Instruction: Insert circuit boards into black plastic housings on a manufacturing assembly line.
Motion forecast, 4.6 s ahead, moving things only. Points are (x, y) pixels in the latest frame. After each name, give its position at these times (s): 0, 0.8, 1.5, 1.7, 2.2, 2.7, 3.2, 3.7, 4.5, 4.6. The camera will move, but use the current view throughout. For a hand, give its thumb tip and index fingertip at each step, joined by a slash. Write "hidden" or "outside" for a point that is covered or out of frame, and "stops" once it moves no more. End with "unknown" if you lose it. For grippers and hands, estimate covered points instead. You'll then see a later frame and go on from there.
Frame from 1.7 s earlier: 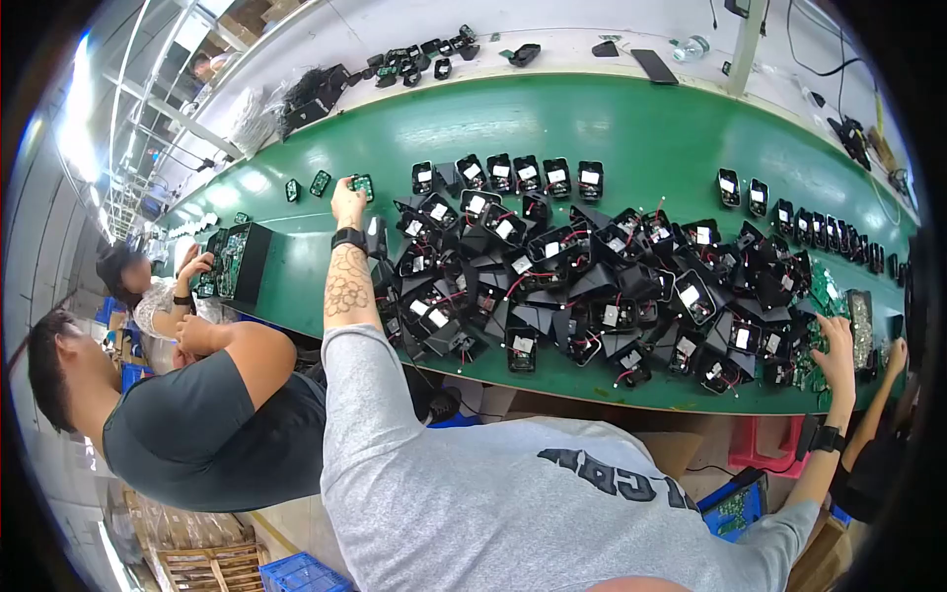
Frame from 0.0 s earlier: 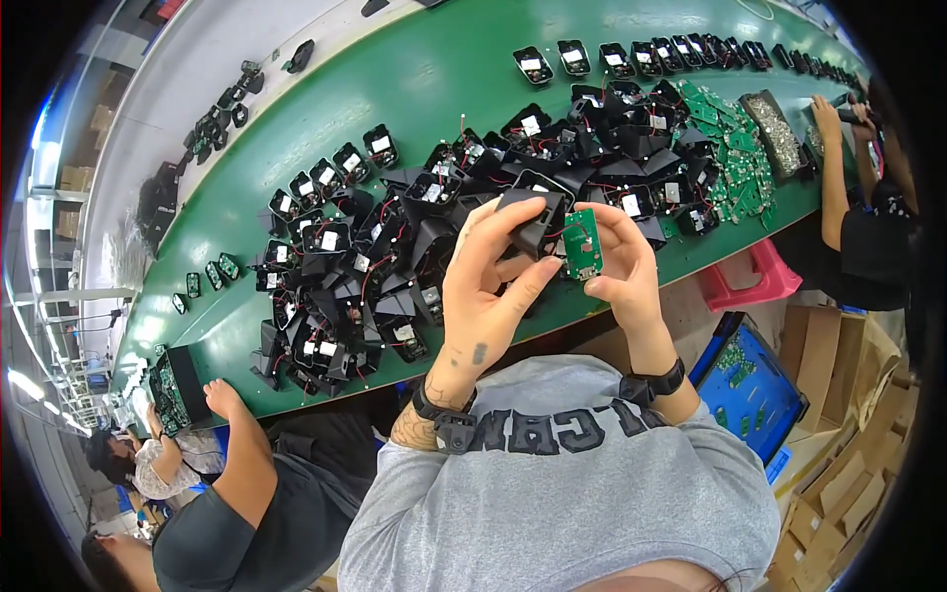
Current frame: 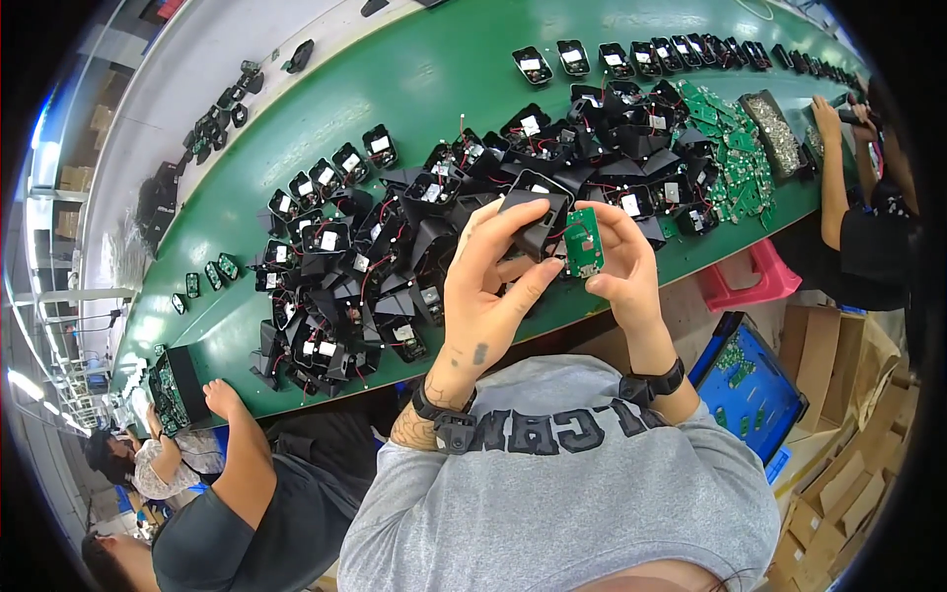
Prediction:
black plastic housing: (530, 222) (549, 241) (561, 240) (554, 237) (559, 255) (559, 254) (556, 248) (553, 243) (572, 260) (573, 262)
green circuit board: (584, 243) (575, 250) (577, 232) (567, 229) (585, 249) (584, 248) (579, 243) (573, 238) (601, 254) (600, 256)
left hand: (554, 268)/(536, 203) (566, 262)/(549, 200) (582, 266)/(558, 203) (574, 263)/(547, 200) (563, 281)/(574, 219) (560, 284)/(577, 223) (562, 269)/(561, 210) (561, 262)/(553, 205) (565, 281)/(585, 224) (568, 284)/(586, 227)
right hand: (585, 285)/(581, 201) (579, 292)/(584, 208) (594, 245)/(594, 221) (597, 247)/(597, 235) (575, 282)/(578, 285) (574, 278)/(570, 276) (584, 273)/(576, 267) (593, 259)/(582, 253) (586, 287)/(584, 278) (587, 286)/(584, 282)

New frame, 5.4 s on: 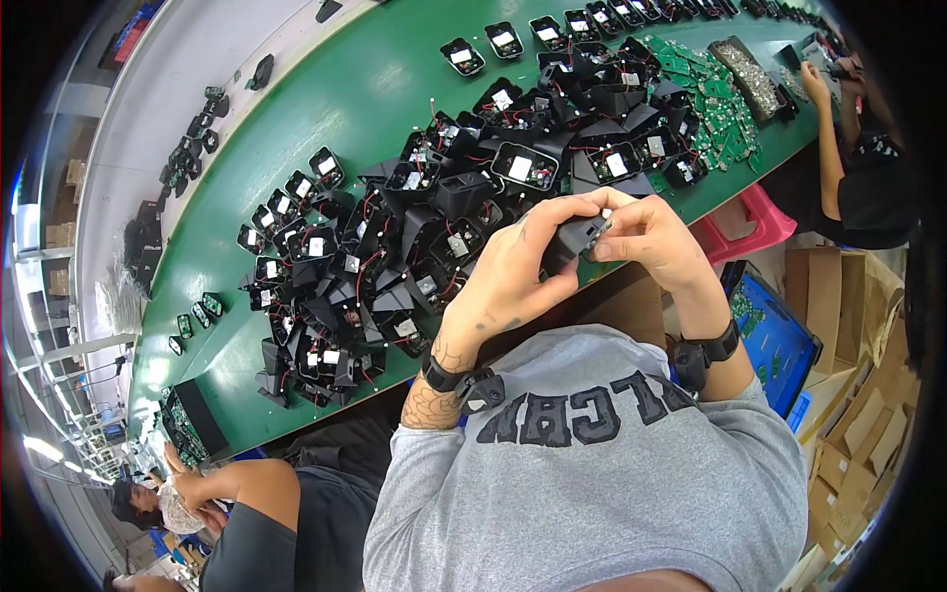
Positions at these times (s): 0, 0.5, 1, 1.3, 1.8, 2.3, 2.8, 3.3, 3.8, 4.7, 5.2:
black plastic housing: (573, 240) (576, 243) (577, 249) (575, 255) (475, 216) (444, 254) (510, 331) (547, 398) (626, 415) (691, 273) (658, 217)
green circuit board: (601, 229) (604, 237) (604, 244) (605, 242) (493, 212) (464, 248) (521, 338) (553, 395) (633, 413) (696, 272) (659, 215)
left hand: (574, 262)/(588, 206) (579, 265)/(584, 204) (577, 268)/(584, 208) (576, 275)/(583, 214) (511, 244)/(490, 193) (481, 263)/(460, 203) (508, 334)/(493, 268) (576, 402)/(527, 316) (634, 433)/(616, 369) (682, 305)/(665, 220) (642, 257)/(628, 186)
right hand: (597, 257)/(596, 251) (602, 270)/(598, 258) (602, 265)/(596, 260) (599, 264)/(600, 260) (543, 257)/(541, 202) (516, 285)/(495, 224) (545, 345)/(527, 341) (589, 389)/(571, 380) (642, 387)/(626, 369) (679, 257)/(669, 226) (646, 218)/(636, 184)

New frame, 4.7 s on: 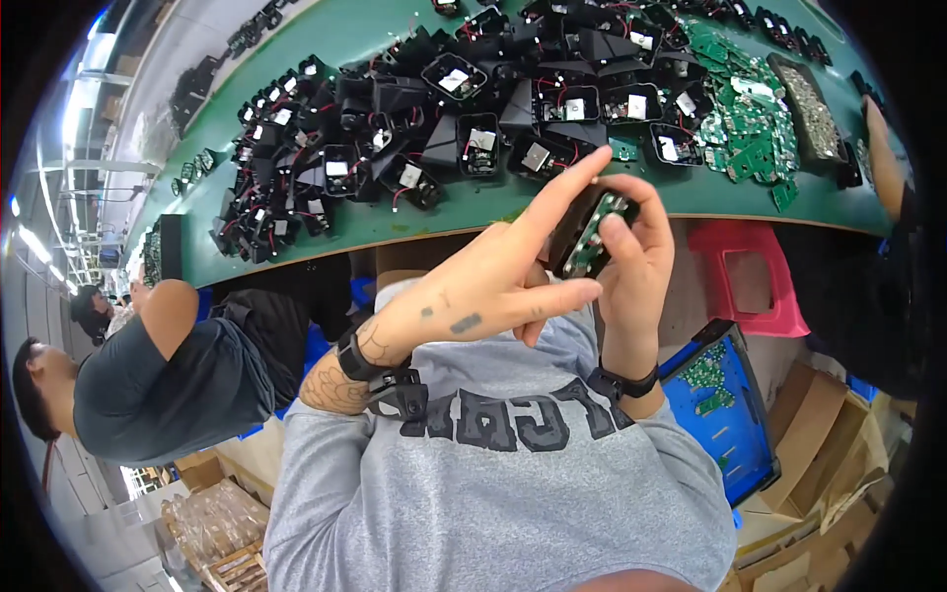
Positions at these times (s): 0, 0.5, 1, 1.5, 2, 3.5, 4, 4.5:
black plastic housing: (590, 234) (582, 179) (480, 187) (398, 152) (222, 138) (212, 130) stops
green circuit board: (598, 235) (584, 177) (481, 185) (398, 149) (221, 135) (211, 129) stops
black plastic housing: hidden hidden hidden hidden hidden (348, 198) (375, 146) (332, 144)
left hand: (572, 281)/(588, 164) (539, 197)/(562, 119) (443, 211)/(452, 120) (357, 172)/(372, 109) (213, 144)/(223, 145) (319, 166)/(367, 159) (339, 136)/(395, 111) (368, 182)/(315, 104)
right hand: (597, 222)/(600, 180) (576, 164)/(583, 127) (465, 169)/(472, 130) (392, 155)/(391, 111) (791, 144)/(803, 137) (742, 155)/(730, 118) (743, 153)/(734, 108) (466, 150)/(470, 111)

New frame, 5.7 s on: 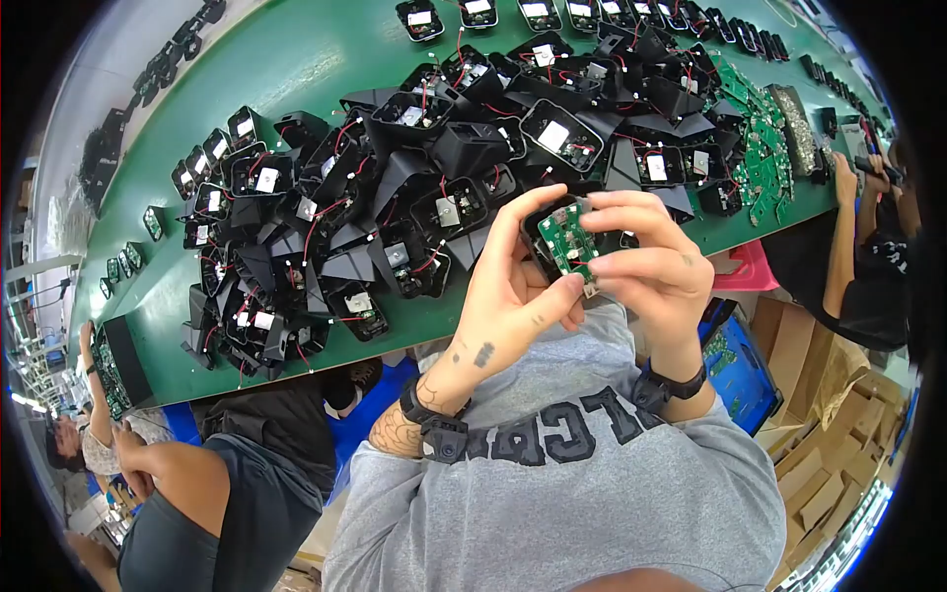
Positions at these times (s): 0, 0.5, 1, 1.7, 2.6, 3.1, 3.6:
black plastic housing: (556, 241) (548, 233) (556, 234) (563, 239) (581, 251) stops
green circuit board: (570, 246) (564, 230) (586, 232) (592, 237) (604, 257) (598, 252) hidden
left hand: (579, 279)/(553, 189) (568, 264)/(538, 175) (571, 256)/(559, 181) (565, 262)/(569, 196) (580, 272)/(594, 204) (575, 271)/(584, 204) (588, 264)/(583, 201)
right hand: (589, 295)/(582, 262) (593, 258)/(601, 232) (584, 262)/(583, 251) (592, 257)/(588, 261) (608, 266)/(600, 268) (594, 266)/(600, 272) (603, 260)/(598, 258)

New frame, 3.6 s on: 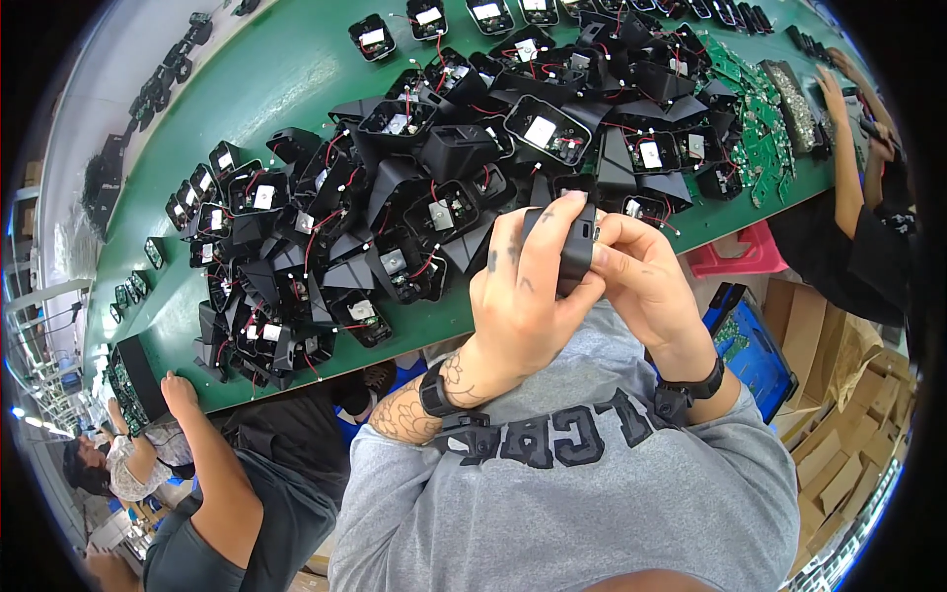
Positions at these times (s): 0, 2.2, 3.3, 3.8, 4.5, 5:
black plastic housing: (570, 244) (487, 287) (497, 289) stops
left hand: (585, 258)/(573, 196) (517, 308)/(492, 234) stops
right hand: (599, 254)/(594, 252) (701, 521)/(703, 472) (697, 558)/(724, 483) unknown

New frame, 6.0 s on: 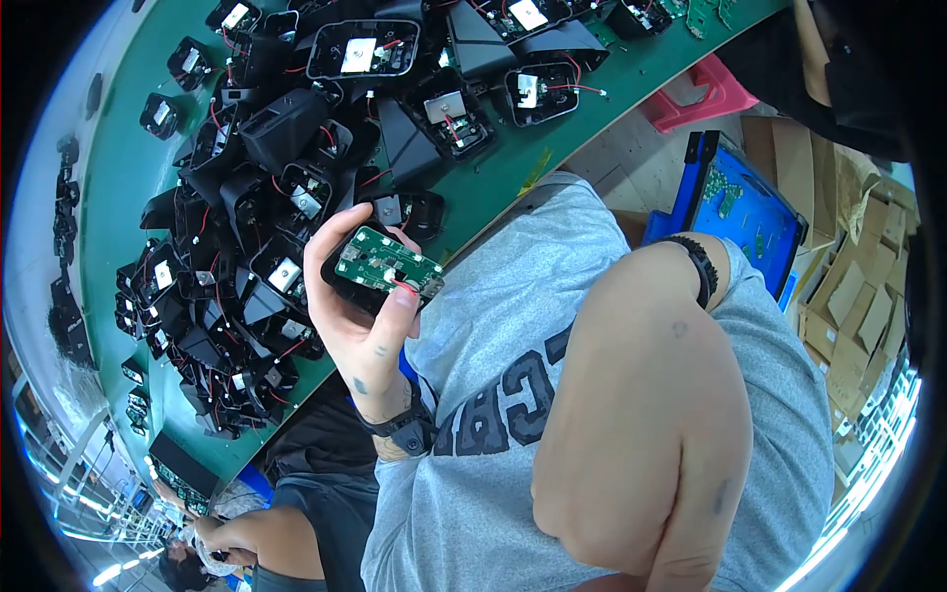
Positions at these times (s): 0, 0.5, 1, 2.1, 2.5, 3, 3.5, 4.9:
black plastic housing: (377, 271) (375, 272) (374, 272) (411, 347) (442, 444) (448, 351) (463, 41) (413, 97)
green circuit board: (389, 263) (387, 266) (388, 266) (424, 338) (455, 435) (464, 358) (471, 38) (412, 95)
left hand: (407, 288)/(357, 209) (407, 280)/(351, 207) (408, 285)/(357, 211) (453, 366)/(383, 270) (483, 455)/(388, 382) (503, 382)/(426, 261) (534, 80)/outside (441, 149)/(353, 21)

